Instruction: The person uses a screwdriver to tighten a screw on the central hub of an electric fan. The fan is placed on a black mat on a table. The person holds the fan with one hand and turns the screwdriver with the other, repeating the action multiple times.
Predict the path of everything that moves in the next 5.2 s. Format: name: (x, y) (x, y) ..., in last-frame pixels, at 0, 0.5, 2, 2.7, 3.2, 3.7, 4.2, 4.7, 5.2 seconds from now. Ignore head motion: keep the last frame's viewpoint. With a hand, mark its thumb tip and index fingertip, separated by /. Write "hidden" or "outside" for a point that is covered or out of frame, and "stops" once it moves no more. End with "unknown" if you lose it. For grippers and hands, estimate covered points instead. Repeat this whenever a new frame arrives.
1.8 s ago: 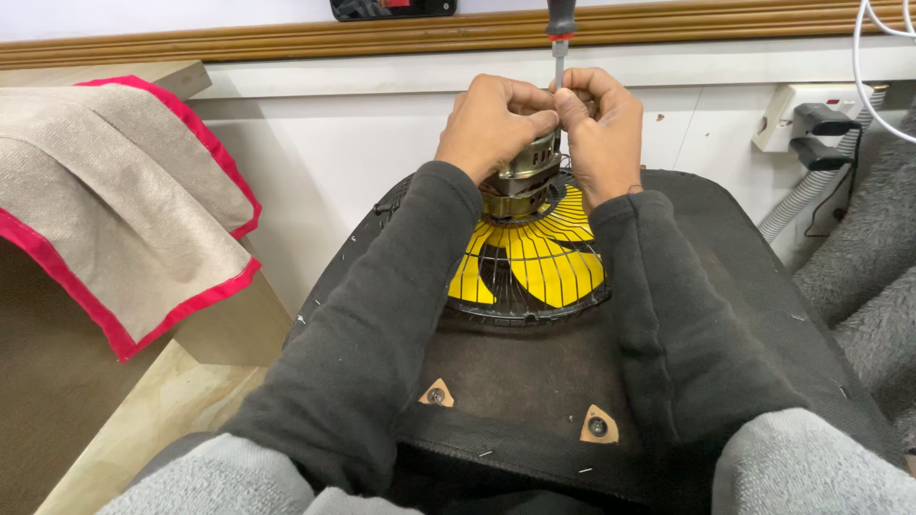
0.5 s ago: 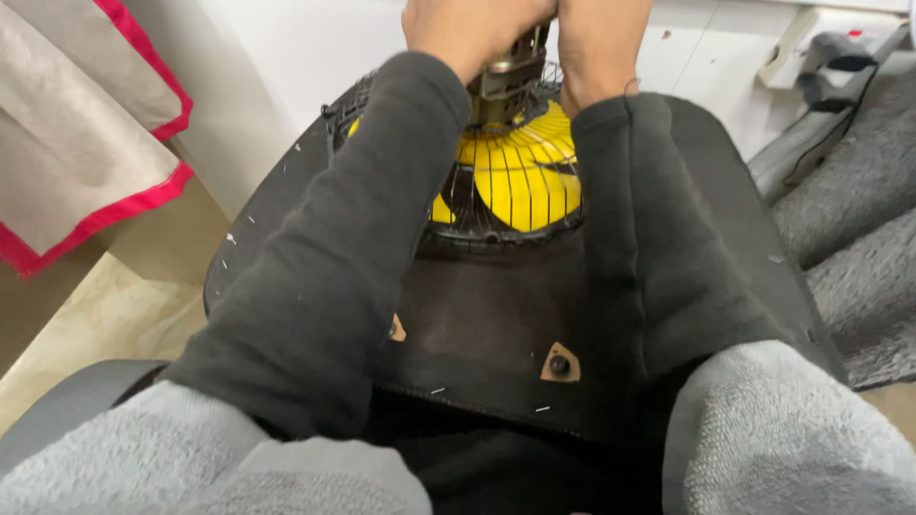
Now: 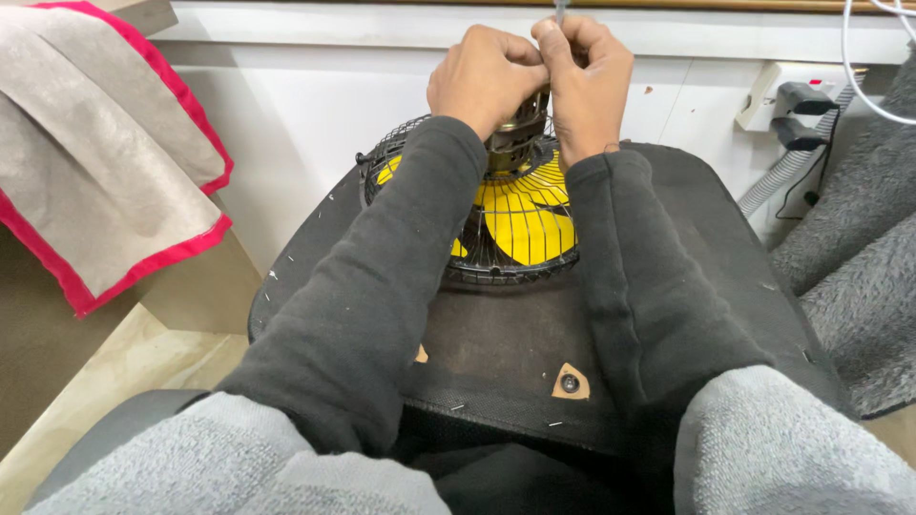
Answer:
red and black screwdriver: (560, 9) (549, 36) (549, 35) (557, 36) (552, 34) (568, 32) (547, 34) (551, 32) (558, 30)
caged electric fan with yellow blades: (497, 187) (498, 209) stops
left hand: (549, 68)/(537, 67) (547, 92)/(533, 92) (547, 89)/(536, 85) (552, 94)/(536, 94) (554, 95)/(536, 91) (555, 95)/(539, 92) (551, 92)/(535, 89) (551, 93)/(535, 93) (557, 88)/(536, 95)
right hand: (547, 29)/(545, 31) (542, 56)/(542, 59) (544, 57)/(542, 60) (551, 56)/(540, 67) (550, 55)/(556, 45) (553, 57)/(556, 52) (544, 61)/(548, 53) (545, 57)/(542, 59) (555, 52)/(557, 52)

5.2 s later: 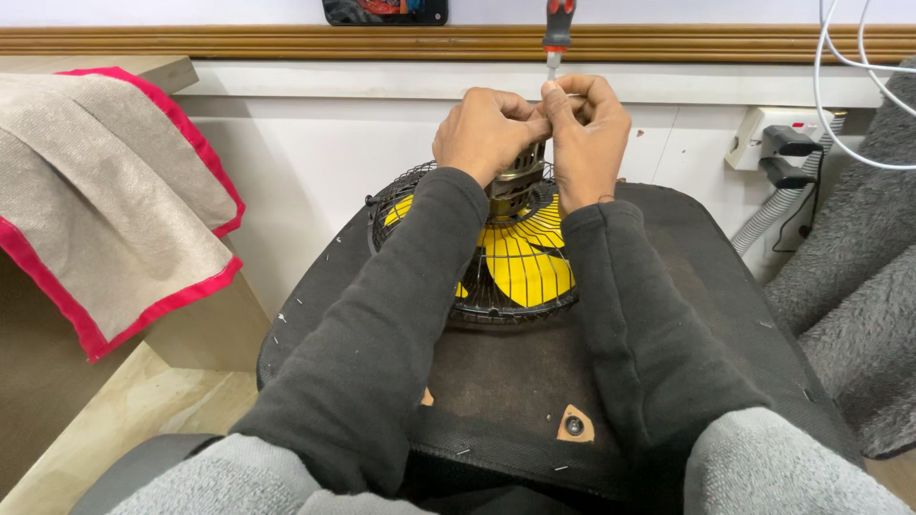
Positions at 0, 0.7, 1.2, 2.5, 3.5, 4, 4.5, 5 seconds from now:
right hand: (550, 89)/(552, 89) (547, 90)/(539, 104) (551, 90)/(545, 96) (548, 93)/(545, 97) (555, 88)/(547, 91) (552, 91)/(546, 94) (544, 93)/(543, 97) (552, 88)/(538, 101)

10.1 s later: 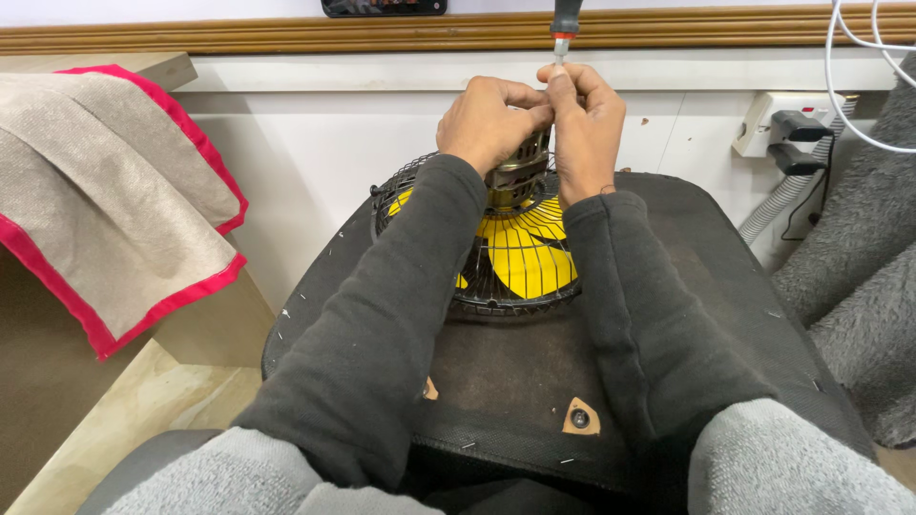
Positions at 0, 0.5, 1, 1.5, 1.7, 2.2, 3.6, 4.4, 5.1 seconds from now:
red and black screwdriver: (558, 57) (584, 58) (559, 68) (556, 73) (559, 71) (540, 71) (515, 70) stops
left hand: (555, 108)/(541, 106) (489, 95)/(499, 103) (504, 199)/(481, 92) (534, 185)/(493, 100) (533, 182)/(498, 101) (536, 186)/(512, 111) (516, 131)/(521, 115) stops
right hand: (554, 75)/(545, 75) (577, 72)/(561, 73) (558, 80)/(544, 83) (551, 85)/(540, 84) (550, 82)/(539, 85) (530, 83)/(523, 84) (513, 98)/(506, 102) stops

